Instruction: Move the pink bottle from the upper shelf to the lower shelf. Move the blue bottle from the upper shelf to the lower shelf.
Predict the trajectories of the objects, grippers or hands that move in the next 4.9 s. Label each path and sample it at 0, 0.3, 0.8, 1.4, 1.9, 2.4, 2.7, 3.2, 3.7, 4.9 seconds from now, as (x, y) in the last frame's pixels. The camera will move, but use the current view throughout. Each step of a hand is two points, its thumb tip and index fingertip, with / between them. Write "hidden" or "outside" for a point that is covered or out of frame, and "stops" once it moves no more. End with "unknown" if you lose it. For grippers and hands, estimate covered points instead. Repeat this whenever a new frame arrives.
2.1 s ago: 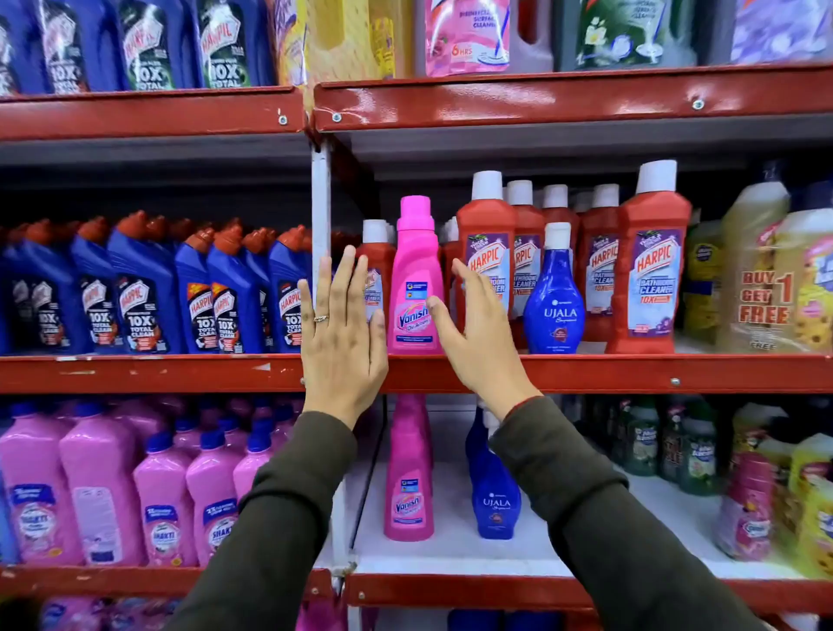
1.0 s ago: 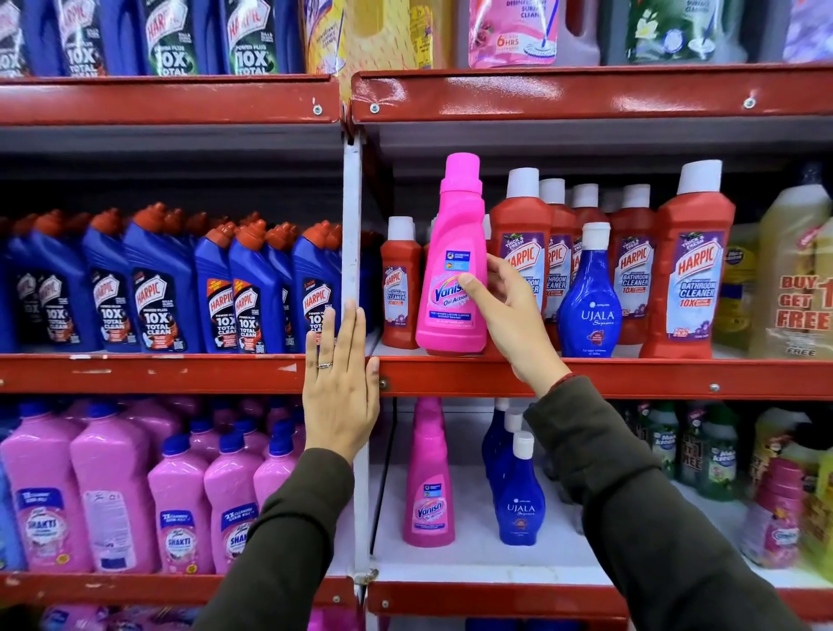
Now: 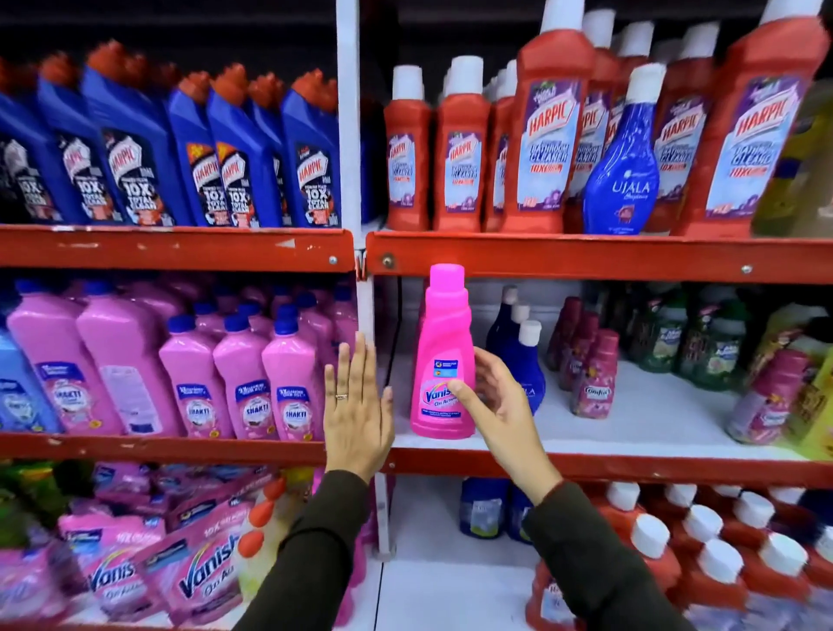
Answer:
pink Vanish bottle: (444, 355) (437, 378) (431, 384) stops
blue Ujala bottle: (625, 167) (625, 167) (625, 167) (625, 167) (625, 167) (625, 167) (625, 171) (636, 160) (649, 175) (543, 408)
left hand: (379, 383)/(357, 339) (394, 415)/(371, 373) (394, 418)/(373, 376) (394, 418)/(373, 377) (430, 377)/(401, 330) (531, 244)/(515, 182) (524, 234)/(506, 178) (523, 236)/(509, 178) (524, 237)/(510, 181) (494, 427)/(476, 384)
right hand: (454, 383)/(463, 350) (446, 404)/(455, 374) (436, 408)/(445, 382) (439, 408)/(448, 379) (509, 368)/(518, 336) (629, 222)/(666, 178) (635, 186)/(651, 151) (644, 171)/(649, 142) (657, 188)/(658, 156) (545, 420)/(546, 390)

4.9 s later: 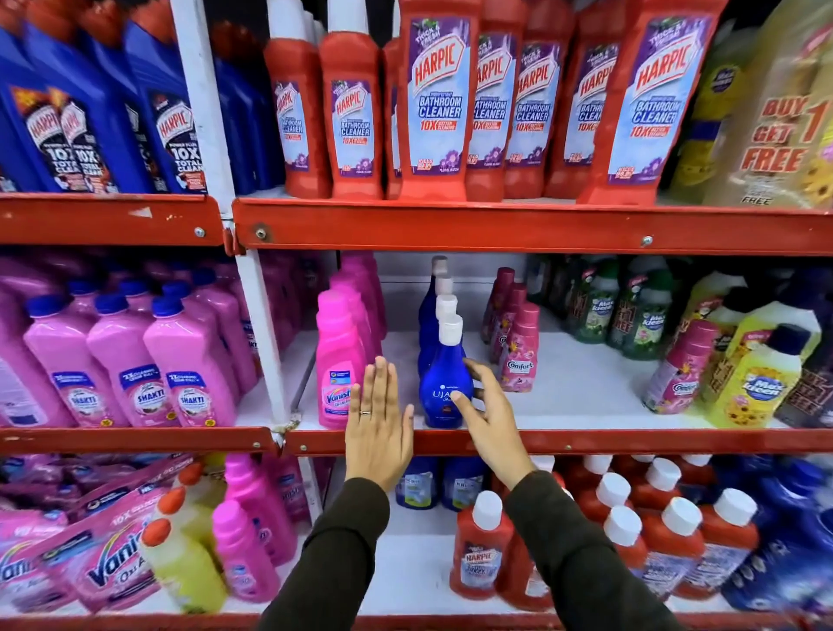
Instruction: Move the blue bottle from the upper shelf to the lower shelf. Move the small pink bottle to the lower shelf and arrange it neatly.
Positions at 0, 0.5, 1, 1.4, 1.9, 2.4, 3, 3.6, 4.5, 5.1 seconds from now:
small pink Comfort bottle: (681, 368) (681, 368) (681, 368) (681, 368) (689, 351) (668, 357) (535, 369) (528, 372) stops
left hand: (402, 400)/(379, 358) (383, 401)/(355, 360) (382, 400)/(358, 357) (446, 401)/(428, 353) (464, 403)/(446, 359) (465, 401)/(447, 359) (466, 403)/(449, 357) (463, 405)/(446, 360) (524, 373)/(518, 359) (459, 385)/(451, 357)
right hand: (454, 391)/(459, 360) (451, 383)/(456, 354) (458, 385)/(468, 352) (535, 384)/(548, 356) (655, 363)/(715, 349) (661, 358)/(680, 353) (527, 364)/(551, 354) (541, 371)/(568, 358) (568, 367)/(539, 371) (556, 387)/(533, 369)

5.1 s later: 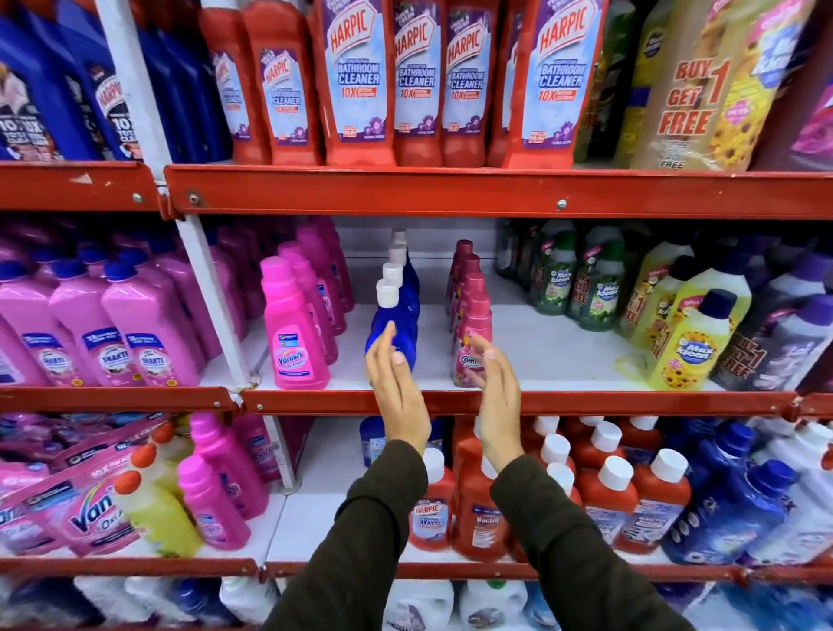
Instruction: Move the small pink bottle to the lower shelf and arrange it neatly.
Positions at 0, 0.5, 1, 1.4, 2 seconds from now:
left hand: (395, 351)/(392, 327) (368, 338)/(382, 337) (369, 340)/(368, 330) (291, 350)/(292, 327) (282, 341)/(288, 337)
right hand: (488, 354)/(472, 338) (425, 342)/(402, 340) (419, 339)/(399, 337) (375, 350)/(362, 336) (326, 344)/(318, 340)

